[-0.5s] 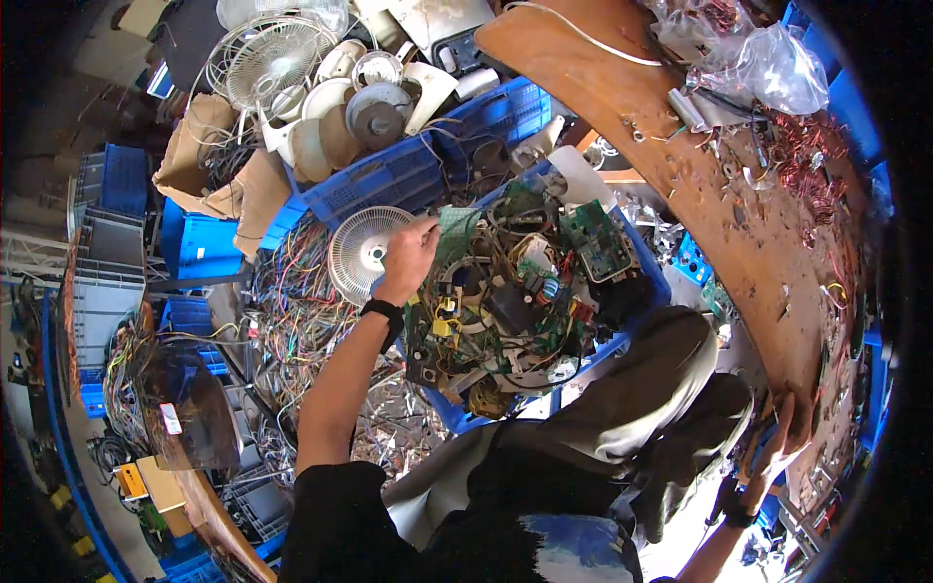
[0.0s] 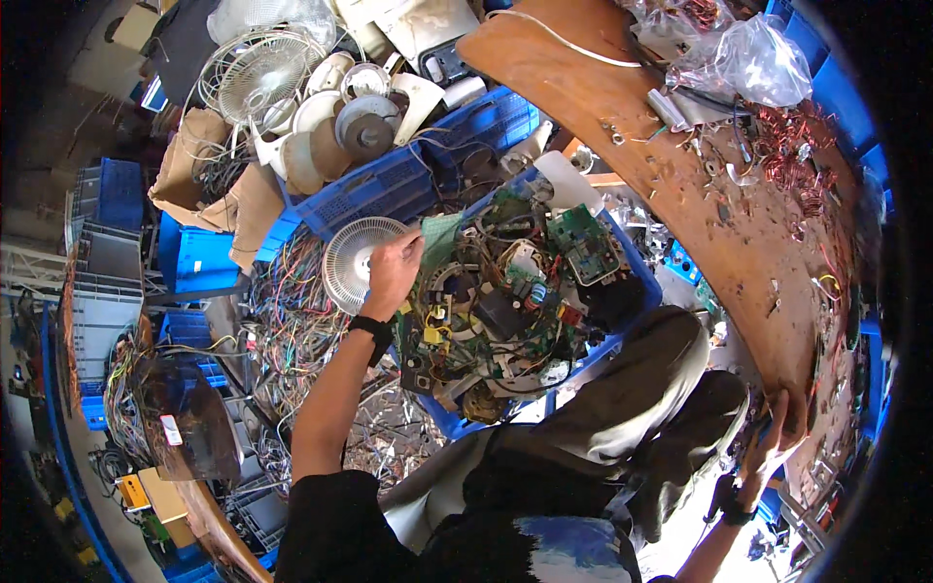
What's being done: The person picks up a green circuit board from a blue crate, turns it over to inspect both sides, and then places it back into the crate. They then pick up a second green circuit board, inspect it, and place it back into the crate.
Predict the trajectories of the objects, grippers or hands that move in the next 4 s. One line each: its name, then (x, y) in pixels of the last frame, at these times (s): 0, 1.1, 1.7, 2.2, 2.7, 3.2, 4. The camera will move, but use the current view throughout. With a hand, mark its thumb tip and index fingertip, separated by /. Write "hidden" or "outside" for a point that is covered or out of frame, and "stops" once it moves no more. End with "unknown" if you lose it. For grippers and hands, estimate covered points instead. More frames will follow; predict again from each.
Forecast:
green circuit board: (440, 240) (442, 250) (443, 245) (440, 263) (448, 258) (457, 258) (511, 268)
left hand: (424, 242)/(422, 232) (429, 262)/(421, 256) (428, 266)/(417, 252) (421, 285)/(417, 261) (427, 276)/(427, 265) (438, 269)/(442, 260) (469, 300)/(480, 284)
right hand: (787, 397)/(789, 386) (781, 395)/(780, 390) (779, 395)/(779, 388) (778, 394)/(781, 383) (783, 392)/(785, 386) (778, 391)/(775, 387) (758, 461)/(756, 476)

